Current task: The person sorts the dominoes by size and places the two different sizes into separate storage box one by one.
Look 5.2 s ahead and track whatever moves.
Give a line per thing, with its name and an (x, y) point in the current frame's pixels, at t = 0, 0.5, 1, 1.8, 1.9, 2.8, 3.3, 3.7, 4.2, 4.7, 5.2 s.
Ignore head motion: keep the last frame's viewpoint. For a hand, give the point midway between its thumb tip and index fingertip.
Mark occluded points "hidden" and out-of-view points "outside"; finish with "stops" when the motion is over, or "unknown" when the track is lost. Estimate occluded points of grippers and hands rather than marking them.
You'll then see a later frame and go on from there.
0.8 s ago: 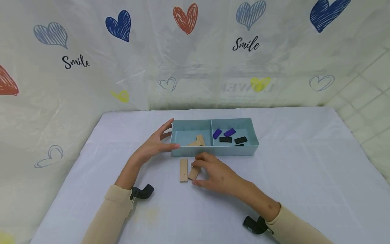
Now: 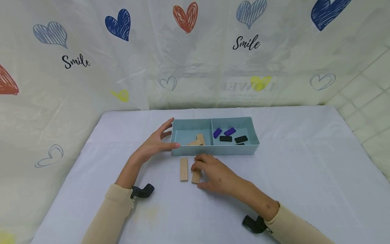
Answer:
large wooden domino: (197, 174) (196, 174) (194, 171) (192, 169) (192, 168) (194, 159) (194, 156) (195, 152) (197, 147) (198, 142) (198, 140)
right hand: (200, 180) (199, 180) (197, 177) (195, 174) (195, 174) (195, 166) (196, 162) (196, 158) (198, 151) (199, 147) (199, 143)

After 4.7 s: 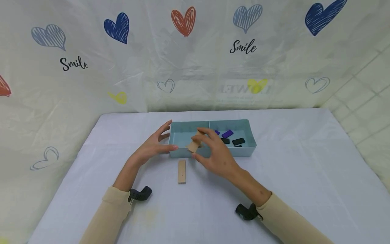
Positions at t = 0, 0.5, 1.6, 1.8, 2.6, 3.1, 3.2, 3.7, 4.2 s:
large wooden domino: (196, 144) (196, 141) (197, 136) (197, 136) stops
right hand: (197, 148) (197, 145) (199, 139) (198, 139) (199, 135) (200, 134) (200, 134) (198, 139) (195, 145)

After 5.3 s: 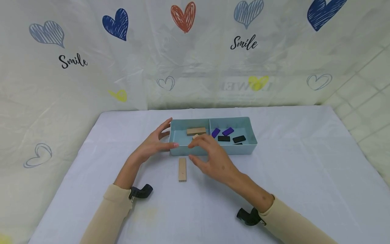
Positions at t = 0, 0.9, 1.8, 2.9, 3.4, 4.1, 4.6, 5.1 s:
large wooden domino: (182, 169) (182, 169) (182, 169) (182, 169) (182, 169) (183, 177) (183, 176) (182, 174)
right hand: (193, 154) (191, 163) (188, 170) (186, 180) (186, 180) (187, 186) (186, 184) (184, 177)

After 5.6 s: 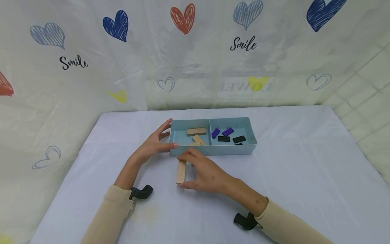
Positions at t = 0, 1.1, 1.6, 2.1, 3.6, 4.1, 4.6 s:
large wooden domino: (181, 171) (185, 162) (187, 155) (188, 149) (195, 136) (197, 133) (200, 132)
right hand: (183, 173) (186, 164) (188, 156) (189, 150) (195, 138) (198, 134) (200, 132)

